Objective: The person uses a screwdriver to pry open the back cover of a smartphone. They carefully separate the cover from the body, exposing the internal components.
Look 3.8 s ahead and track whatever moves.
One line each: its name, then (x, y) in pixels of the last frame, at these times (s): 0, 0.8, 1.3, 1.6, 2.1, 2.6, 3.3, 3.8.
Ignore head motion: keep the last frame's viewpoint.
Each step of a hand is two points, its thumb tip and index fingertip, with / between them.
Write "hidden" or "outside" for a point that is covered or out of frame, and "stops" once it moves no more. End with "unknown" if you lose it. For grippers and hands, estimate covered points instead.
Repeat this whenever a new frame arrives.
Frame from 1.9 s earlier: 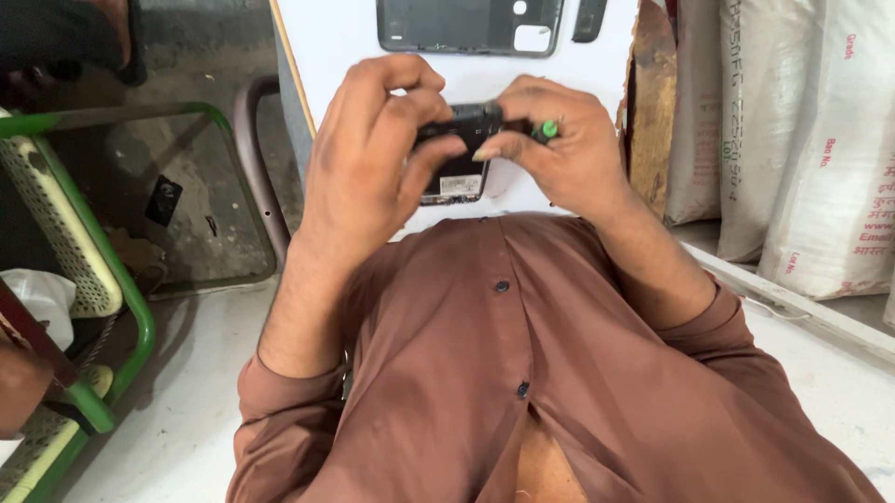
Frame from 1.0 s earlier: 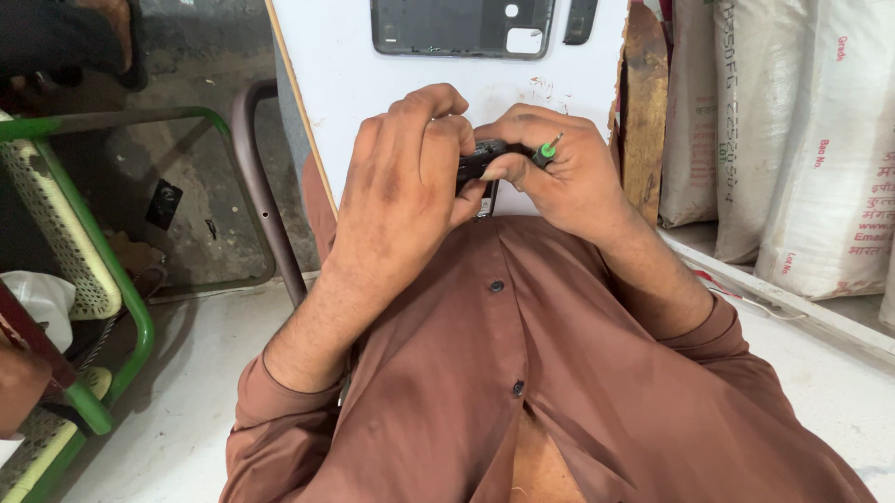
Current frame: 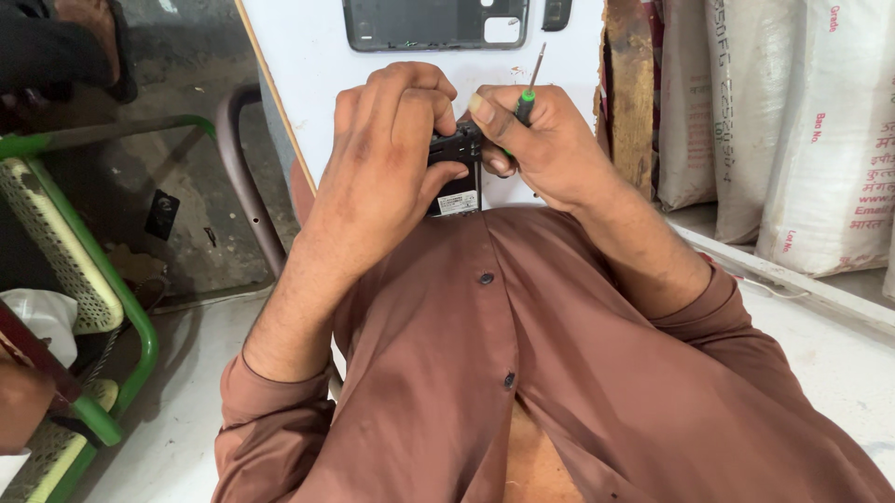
black plastic motherboard cover: (450, 145) (455, 129) (454, 126) (461, 122) (458, 127) (466, 132) (458, 119) (453, 119)
left hand: (461, 173)/(445, 124) (473, 159)/(447, 94) (468, 150)/(449, 97) (466, 154)/(449, 95) (466, 157)/(450, 102) (475, 155)/(466, 102) (460, 141)/(467, 82) (460, 140)/(465, 91)
right hand: (480, 104)/(464, 142) (473, 83)/(476, 132) (476, 81)/(489, 134) (476, 78)/(491, 134) (475, 82)/(491, 134) (482, 80)/(487, 132) (483, 102)/(464, 128) (475, 92)/(460, 126)

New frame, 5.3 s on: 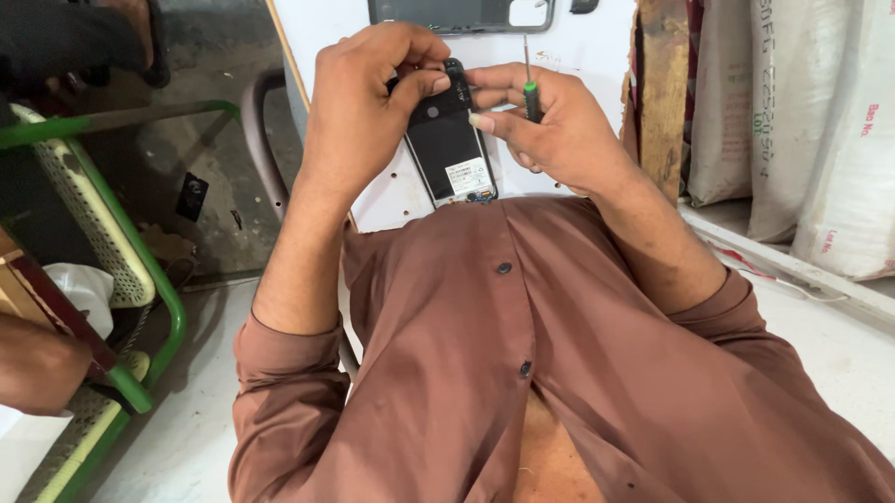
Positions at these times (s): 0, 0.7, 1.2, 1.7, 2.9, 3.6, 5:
opened smartphone body: (447, 137) (467, 167) (451, 173) (469, 181) (473, 183) (475, 184) (485, 165)
green and black screwdriver: (531, 89) (560, 123) (511, 141) (524, 148) (533, 156) (537, 153) (543, 141)
black plastic motherboard cover: (439, 95) (444, 152) (409, 176) (402, 174) (408, 163) (405, 154) (429, 125)
left hand: (443, 74)/(434, 51) (449, 179)/(446, 163) (416, 173)/(390, 167) (418, 180)/(379, 159) (426, 172)/(374, 143) (446, 175)/(373, 123) (444, 132)/(397, 76)
right hand: (485, 117)/(469, 79) (497, 152)/(479, 131) (476, 197)/(444, 146) (487, 186)/(459, 167) (505, 200)/(462, 173) (522, 177)/(468, 181) (518, 156)/(473, 149)

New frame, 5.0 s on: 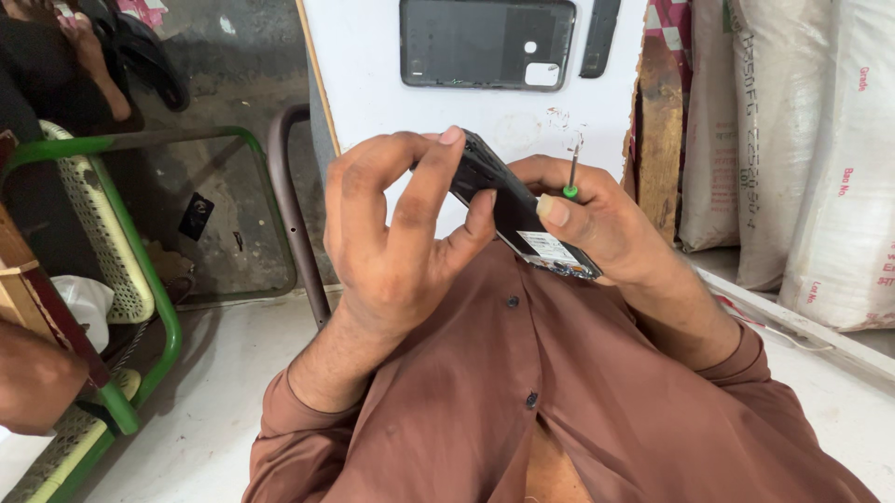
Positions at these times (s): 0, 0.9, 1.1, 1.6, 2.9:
opened smartphone body: (517, 212) (524, 190) (531, 182) (523, 168) (565, 171)
green and black screwdriver: (569, 191) (578, 163) (576, 146) (580, 141) (644, 166)
black plastic motherboard cover: (473, 176) (487, 166) (483, 164) (432, 163) (384, 174)
left hand: (482, 181)/(451, 133) (492, 179)/(471, 120) (489, 177)/(461, 113) (431, 168)/(402, 116) (358, 172)/(370, 136)
right hand: (550, 206)/(498, 192) (576, 175)/(498, 174) (587, 160)/(491, 161) (582, 143)/(500, 148) (583, 179)/(591, 175)

